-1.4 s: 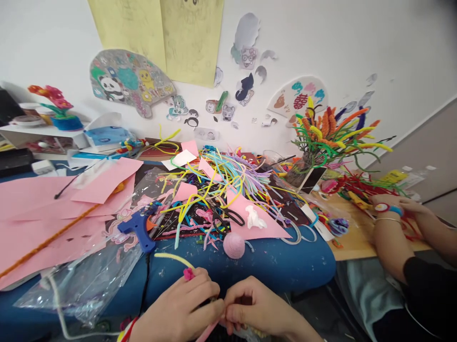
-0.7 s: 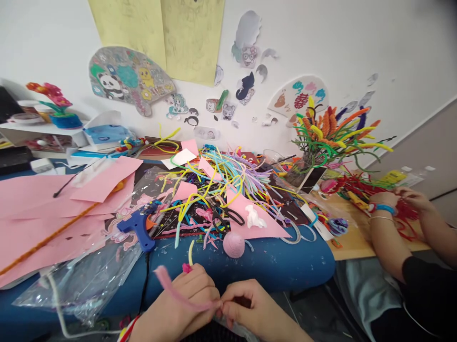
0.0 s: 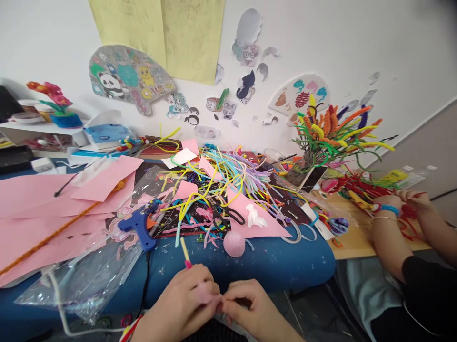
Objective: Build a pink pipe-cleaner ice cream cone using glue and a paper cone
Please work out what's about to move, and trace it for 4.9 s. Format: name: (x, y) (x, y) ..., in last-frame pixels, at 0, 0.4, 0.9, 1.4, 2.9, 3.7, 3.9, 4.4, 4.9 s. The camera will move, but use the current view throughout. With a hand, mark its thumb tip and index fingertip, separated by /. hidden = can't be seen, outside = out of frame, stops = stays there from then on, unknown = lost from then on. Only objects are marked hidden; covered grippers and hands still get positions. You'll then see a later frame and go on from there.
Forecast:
twisted pink and yellow pipe cleaners: (220, 300) (223, 308) (222, 305) (225, 305) (223, 297) (235, 252) (237, 255) (237, 256) (233, 242)
left hand: (216, 291)/(217, 303) (221, 304)/(219, 318) (219, 299)/(218, 316) (222, 302)/(221, 320) (221, 294)/(216, 309) (211, 242)/(226, 236) (215, 245)/(230, 236) (219, 246)/(234, 235) (219, 253)/(234, 243)
right hand: (219, 303)/(221, 321) (222, 304)/(220, 341) (220, 298)/(217, 333) (225, 301)/(218, 333) (228, 308)/(222, 303) (250, 249)/(238, 238) (249, 247)/(241, 245) (250, 248)/(244, 249) (252, 242)/(248, 227)

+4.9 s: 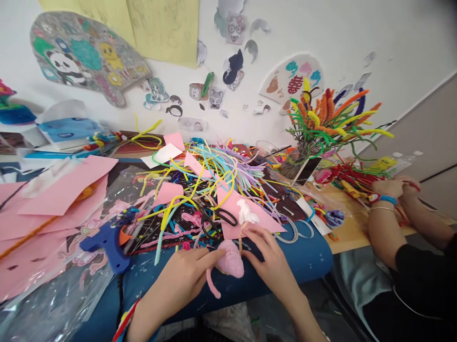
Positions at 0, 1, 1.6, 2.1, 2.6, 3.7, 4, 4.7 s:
pink pipe-cleaner and paper cone: (231, 259) (229, 263) (228, 263) (228, 262) (235, 231) stops
twisted pink and yellow pipe cleaners: (224, 251) (216, 269) (215, 273) (215, 269) (221, 285) (221, 259) (216, 296) (211, 271)
left hand: (208, 266)/(226, 253) (214, 271)/(225, 240) (211, 270)/(213, 263) (214, 270)/(220, 272) (206, 291)/(214, 293) (217, 259)/(213, 276) (211, 299)/(218, 293) (208, 268)/(207, 282)
right hand: (245, 248)/(240, 233) (224, 277)/(221, 252) (222, 282)/(221, 253) (222, 277)/(222, 251) (228, 295)/(228, 265) (227, 275)/(218, 268) (221, 293)/(214, 293) (218, 277)/(208, 272)

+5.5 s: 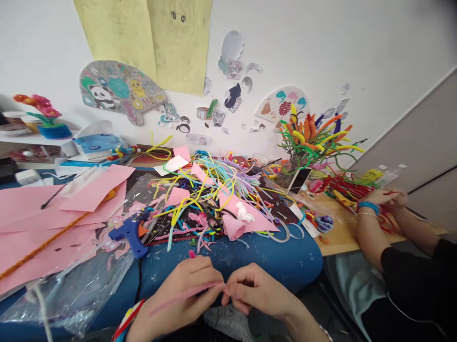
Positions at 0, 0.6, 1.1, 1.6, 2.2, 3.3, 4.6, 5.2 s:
pink pipe-cleaner and paper cone: (233, 226) (233, 226) (233, 226) (233, 226) (235, 227) (225, 218) hidden hidden
twisted pink and yellow pipe cleaners: (225, 288) (225, 273) (235, 236) (236, 229) (235, 216) (201, 211) (172, 201) (143, 191)
black scissors: (216, 216) (216, 216) (216, 216) (216, 216) (216, 216) hidden (235, 203) (219, 181)
left hand: (221, 284)/(224, 298) (200, 266)/(191, 239) (227, 239)/(230, 242) (226, 236)/(230, 240) (224, 230)/(227, 236) (201, 220)/(201, 225) (176, 209)/(176, 216) (154, 206)/(153, 211)
right hand: (223, 287)/(220, 312) (229, 274)/(226, 282) (249, 237)/(240, 234) (249, 226)/(243, 225) (248, 224)/(241, 214) (231, 227)/(227, 212) (238, 212)/(239, 202) (216, 184)/(212, 203)

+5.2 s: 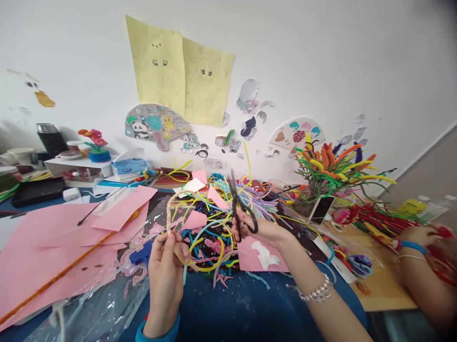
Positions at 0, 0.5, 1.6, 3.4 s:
twisted pink and yellow pipe cleaners: (169, 217) (193, 219) (191, 247) hidden
black scissors: (239, 209) hidden (226, 291) hidden
left hand: (178, 233)/(176, 237) (192, 237)/(188, 242) (204, 259)/(197, 273) (192, 233)/(194, 223)

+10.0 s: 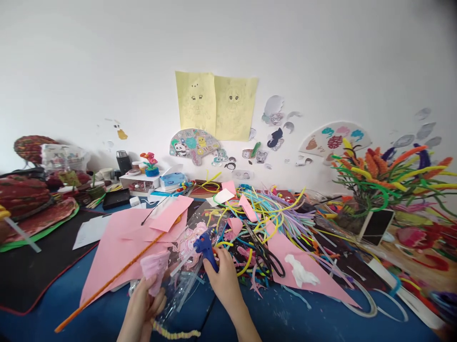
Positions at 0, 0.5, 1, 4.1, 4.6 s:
pink pipe-cleaner and paper cone: (154, 270) (154, 267) (167, 269) (181, 270) (182, 267)
twisted pink and yellow pipe cleaners: (171, 333) (170, 337) (177, 341) (183, 333) (183, 336)
blue hot glue gun: (205, 248) (237, 252) (247, 257) (227, 286) (229, 285)
left hand: (163, 276)/(162, 287) (167, 270)/(170, 273) (176, 270)/(178, 263) (189, 277)/(180, 267) (187, 273)/(185, 265)
right hand: (208, 258)/(208, 250) (232, 249)/(223, 248) (242, 249)/(233, 254) (234, 293)/(216, 289) (223, 298)/(217, 303)

